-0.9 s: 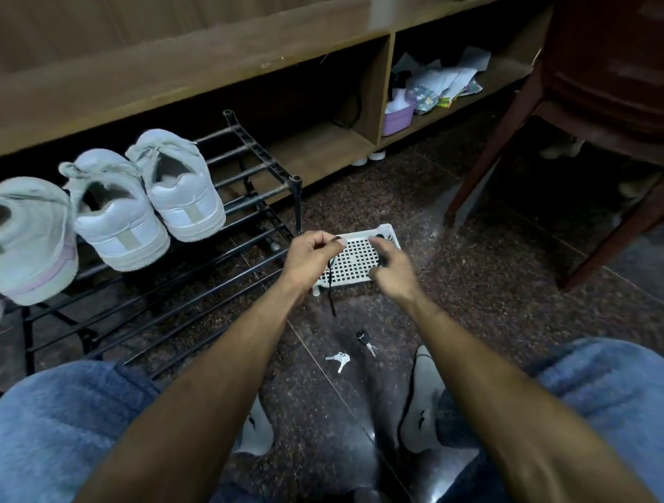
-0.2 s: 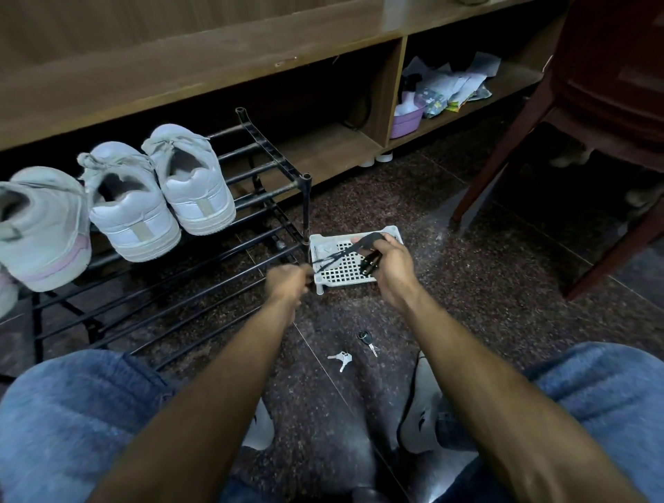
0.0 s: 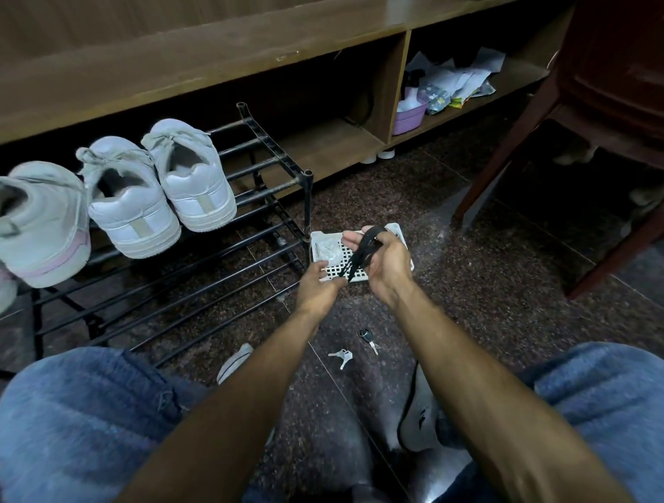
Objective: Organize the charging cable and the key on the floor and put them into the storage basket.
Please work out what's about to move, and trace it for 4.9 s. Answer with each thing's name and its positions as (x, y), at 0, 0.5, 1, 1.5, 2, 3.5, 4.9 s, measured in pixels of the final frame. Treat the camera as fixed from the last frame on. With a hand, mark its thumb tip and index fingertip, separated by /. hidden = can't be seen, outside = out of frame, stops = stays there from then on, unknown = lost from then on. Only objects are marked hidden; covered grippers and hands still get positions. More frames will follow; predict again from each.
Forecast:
black charging cable: (363, 249) (354, 254) (359, 282) (369, 255) (367, 247) stops
black-headed key: (368, 338) (368, 338) (368, 338) (368, 338) (368, 338) (362, 261) (356, 311)
bunch of silver keys: (343, 357) (343, 357) (343, 357) (343, 357) (343, 357) (351, 266) (350, 325)
white plastic storage basket: (358, 255) (358, 255) (358, 255) (358, 255) (358, 255) (358, 255) (358, 302)
left hand: (344, 281)/(333, 263) (350, 265)/(348, 272) (354, 288)/(356, 289) (333, 303)/(338, 278) (329, 308)/(337, 286) (351, 270)/(349, 267) (330, 336)/(325, 344)
right hand: (375, 235)/(361, 231) (357, 247)/(344, 242) (352, 285)/(357, 277) (373, 251)/(373, 249) (366, 262)/(366, 260) (362, 260)/(360, 254) (405, 293)/(410, 299)

